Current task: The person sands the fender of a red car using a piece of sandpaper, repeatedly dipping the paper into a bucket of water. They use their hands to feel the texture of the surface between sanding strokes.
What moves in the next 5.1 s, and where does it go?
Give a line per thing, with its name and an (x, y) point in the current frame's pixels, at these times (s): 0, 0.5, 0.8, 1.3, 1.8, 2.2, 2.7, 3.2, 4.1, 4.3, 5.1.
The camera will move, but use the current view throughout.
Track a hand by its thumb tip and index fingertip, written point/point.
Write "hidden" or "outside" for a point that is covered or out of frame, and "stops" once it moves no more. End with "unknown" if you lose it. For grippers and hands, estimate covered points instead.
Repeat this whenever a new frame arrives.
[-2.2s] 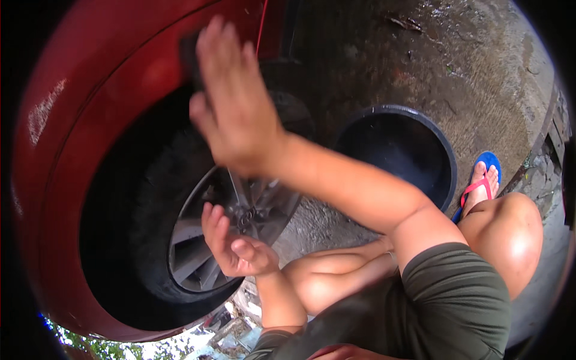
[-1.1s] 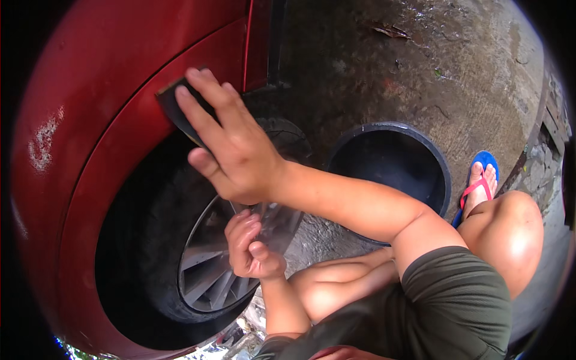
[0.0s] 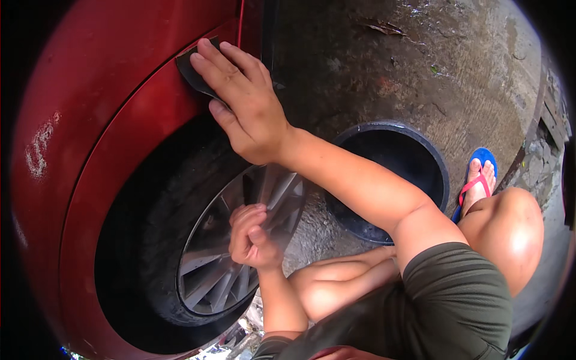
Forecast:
black sandpaper sheet: (199, 70) (229, 51) (230, 34) (227, 44) (212, 73) (163, 149) (168, 153) (161, 161) (212, 85) (218, 52) (197, 65)
left hand: (255, 228)/(263, 216) (253, 232)/(265, 220) (256, 231)/(267, 219) (259, 233)/(270, 222) (256, 242)/(268, 226) (228, 310)/(250, 263) (226, 312)/(248, 265) (222, 314)/(245, 270) (233, 311)/(255, 263) (232, 309)/(255, 261) (226, 308)/(254, 260)
right hand: (203, 127)/(182, 77) (219, 95)/(222, 46) (217, 77)/(229, 30) (197, 105)/(216, 44) (190, 142)/(206, 75) (182, 181)/(189, 110) (188, 184)/(202, 116) (184, 193)/(193, 125) (213, 129)/(225, 78) (216, 102)/(231, 54) (188, 115)/(207, 52)

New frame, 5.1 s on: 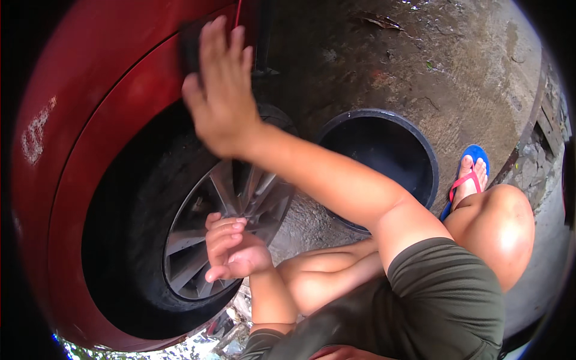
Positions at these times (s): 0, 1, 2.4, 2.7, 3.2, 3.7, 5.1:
black sandpaper sheet: (193, 47) (241, 29) hidden (176, 96) (182, 71) (190, 48) (166, 72)
left hand: (210, 290)/(239, 241) (212, 279)/(242, 234) (223, 270)/(251, 228) (226, 270)/(254, 226) (231, 266)/(259, 225) (229, 256)/(258, 221) (226, 241)/(258, 211)
right hand: (181, 94)/(204, 35) (230, 64)/(237, 6) (217, 32)/outside (187, 134)/(189, 70) outside (184, 109)/(191, 50) (188, 97)/(189, 47)

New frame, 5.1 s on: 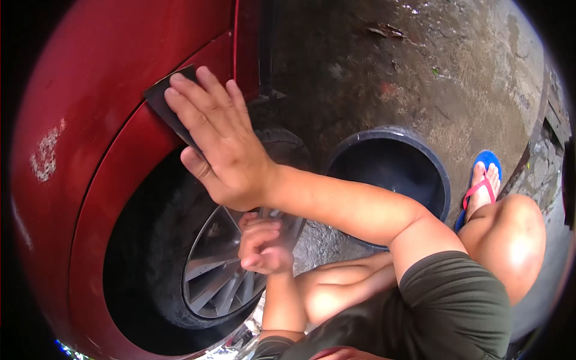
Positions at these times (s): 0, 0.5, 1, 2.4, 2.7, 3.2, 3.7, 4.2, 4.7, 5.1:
black sandpaper sheet: (172, 103) (208, 67) (213, 66) (165, 167) (174, 157) (215, 126) (214, 58) (204, 57) (327, 4) outside
left hand: (245, 267)/(276, 234) (244, 269)/(275, 234) (240, 272)/(273, 234) (210, 285)/(241, 237) (226, 297)/(245, 235) (233, 297)/(264, 252) (243, 302)/(271, 251) (249, 309)/(274, 250) (255, 123)/(222, 62) (230, 142)/(181, 102)
right hand: (198, 129)/(194, 76) (211, 104)/(218, 54) (208, 98)/(224, 53) (197, 193)/(197, 130) (196, 187)/(200, 125) (219, 159)/(226, 106) (205, 125)/(216, 69) (189, 128)/(200, 63) outside outside

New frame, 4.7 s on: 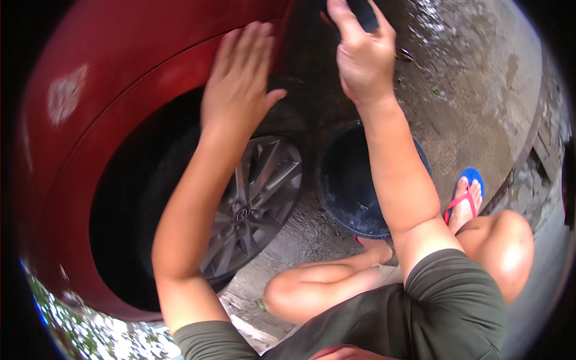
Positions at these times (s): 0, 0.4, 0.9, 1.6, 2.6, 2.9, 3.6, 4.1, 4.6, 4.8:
black sandpaper sheet: (360, 13) outside (357, 14) (338, 22) (361, 13) (359, 15) (343, 23) (310, 43) (238, 86) (240, 86)
left hand: (281, 92)/(272, 36) (259, 97)/(236, 50) (385, 160)/(383, 155) (306, 29)/(316, 1) (301, 55)/(312, 26) (288, 104)/(294, 63) (280, 115)/(269, 61) (252, 137)/(219, 80) (296, 213)/(278, 195) (288, 205)/(273, 189)
right hand: outside (363, 1)/outside (362, 14)/outside (348, 17)/(336, 4) (376, 5)/(361, 0) (371, 9)/(357, 4) (355, 10)/(346, 2) (322, 38)/(318, 22) (246, 96)/(250, 70) (246, 93)/(243, 73)

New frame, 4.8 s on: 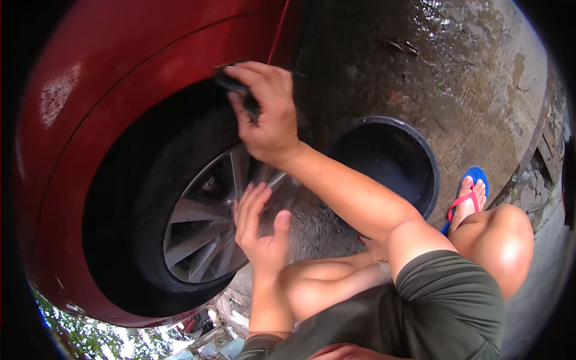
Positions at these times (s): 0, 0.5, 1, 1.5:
black sandpaper sheet: (236, 86) (229, 86) (297, 65) (257, 68)
right hand: (242, 94)/(239, 73) (241, 89)/(233, 72) (301, 64)/(298, 48) (247, 69)/(256, 57)

